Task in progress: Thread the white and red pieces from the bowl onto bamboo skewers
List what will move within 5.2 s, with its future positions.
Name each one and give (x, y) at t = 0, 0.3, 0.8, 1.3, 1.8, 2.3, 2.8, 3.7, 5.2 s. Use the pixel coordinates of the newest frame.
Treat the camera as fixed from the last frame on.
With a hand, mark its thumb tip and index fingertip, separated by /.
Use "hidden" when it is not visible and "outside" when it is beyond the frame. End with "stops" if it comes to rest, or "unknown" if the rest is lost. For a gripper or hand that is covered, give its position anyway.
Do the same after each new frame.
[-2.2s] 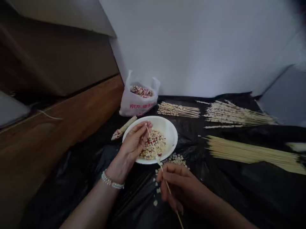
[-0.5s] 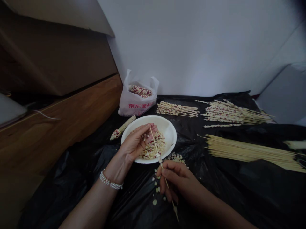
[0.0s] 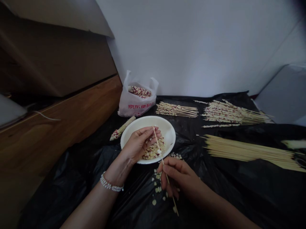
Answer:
bamboo skewer with corn kernels: (165, 170) (160, 174) (161, 175) (161, 176) (160, 175) (160, 176) (160, 175) (161, 173) (165, 170)
left hand: (154, 129)/(157, 128) (146, 125)/(147, 123) (147, 124)/(145, 122) (147, 126)/(146, 122) (141, 123)/(146, 122) (143, 125)/(146, 122) (142, 125)/(144, 122) (144, 125)/(145, 123) (141, 130)/(146, 125)
right hand: (160, 164)/(158, 173) (157, 169)/(155, 179) (159, 172)/(155, 182) (159, 172)/(156, 182) (158, 174)/(155, 184) (158, 174)/(155, 186) (158, 174)/(155, 186) (156, 171)/(156, 181) (160, 165)/(158, 174)

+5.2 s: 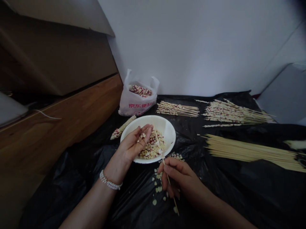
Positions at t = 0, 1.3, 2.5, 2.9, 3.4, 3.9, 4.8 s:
bamboo skewer with corn kernels: (165, 169) (162, 170) (162, 176) (163, 176) (162, 174) (161, 177) (167, 168)
left hand: (142, 129)/(147, 124) (146, 131)/(146, 120) (144, 127)/(143, 120) (145, 127)/(143, 121) (142, 124)/(143, 122) (146, 125)/(146, 123) (152, 137)/(155, 128)
right hand: (161, 164)/(159, 173) (158, 168)/(156, 178) (158, 172)/(155, 182) (159, 170)/(156, 180) (157, 170)/(156, 180) (156, 172)/(154, 182) (162, 163)/(159, 171)

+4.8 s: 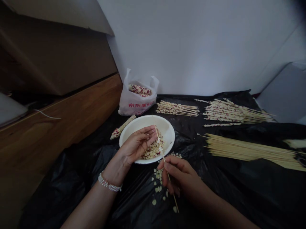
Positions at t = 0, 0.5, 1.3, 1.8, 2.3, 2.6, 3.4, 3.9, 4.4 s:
bamboo skewer with corn kernels: (166, 168) (165, 172) (161, 175) (161, 175) (160, 175) (160, 176) (160, 174) (161, 173) (164, 170)
left hand: (151, 137)/(155, 127) (141, 124)/(144, 125) (143, 126)/(142, 119) (142, 127)/(143, 121) (143, 127)/(143, 121) (144, 127)/(144, 121) (143, 127)/(145, 120) (145, 127)/(147, 122) (155, 132)/(158, 132)
right hand: (162, 162)/(158, 170) (160, 166)/(156, 175) (156, 172)/(154, 182) (156, 171)/(154, 181) (156, 171)/(154, 181) (156, 171)/(154, 181) (156, 172)/(154, 182) (157, 171)/(155, 179) (160, 165)/(158, 173)

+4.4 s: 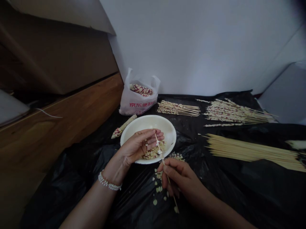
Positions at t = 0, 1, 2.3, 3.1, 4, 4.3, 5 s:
bamboo skewer with corn kernels: (165, 169) (169, 156) (164, 168) (159, 171) (162, 176) (162, 177) (163, 171)
left hand: (156, 132)/(159, 132) (154, 132)/(160, 126) (145, 128)/(148, 122) (145, 125)/(147, 121) (146, 126)/(148, 123) (147, 126)/(148, 123) (142, 121)/(148, 120)
right hand: (161, 165)/(159, 173) (167, 156)/(164, 163) (160, 165)/(159, 175) (158, 176)/(155, 182) (159, 177)/(155, 182) (159, 177)/(155, 183) (159, 172)/(156, 179)

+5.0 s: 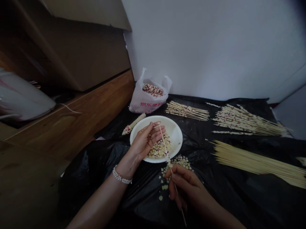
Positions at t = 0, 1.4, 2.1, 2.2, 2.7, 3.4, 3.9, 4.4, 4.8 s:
left hand: (154, 123)/(159, 122) (171, 145)/(173, 145) (152, 128)/(156, 123) (153, 134)/(155, 122) (154, 128)/(157, 121) (151, 127)/(154, 124) (154, 127)/(155, 123) (155, 128)/(156, 124) (157, 128)/(157, 124)
right hand: (169, 173)/(165, 179) (173, 168)/(167, 169) (171, 169)/(165, 172) (171, 170)/(165, 172) (170, 170)/(164, 173) (168, 173)/(162, 176) stops

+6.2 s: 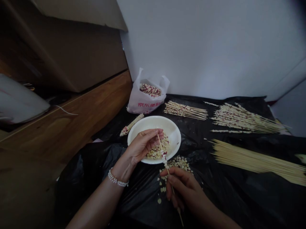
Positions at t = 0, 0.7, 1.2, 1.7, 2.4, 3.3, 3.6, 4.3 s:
left hand: (158, 131)/(162, 131) (166, 141)/(170, 145) (146, 141)/(147, 121) (148, 135)/(149, 122) (150, 128)/(150, 121) (152, 128)/(152, 122) (154, 129)/(152, 123) (153, 126)/(155, 126)
right hand: (166, 174)/(160, 177) (169, 170)/(162, 172) (168, 171)/(162, 173) (168, 172)/(161, 175) (164, 177)/(159, 182) (165, 178)/(159, 183) (166, 179)/(160, 185) (164, 177)/(158, 181)

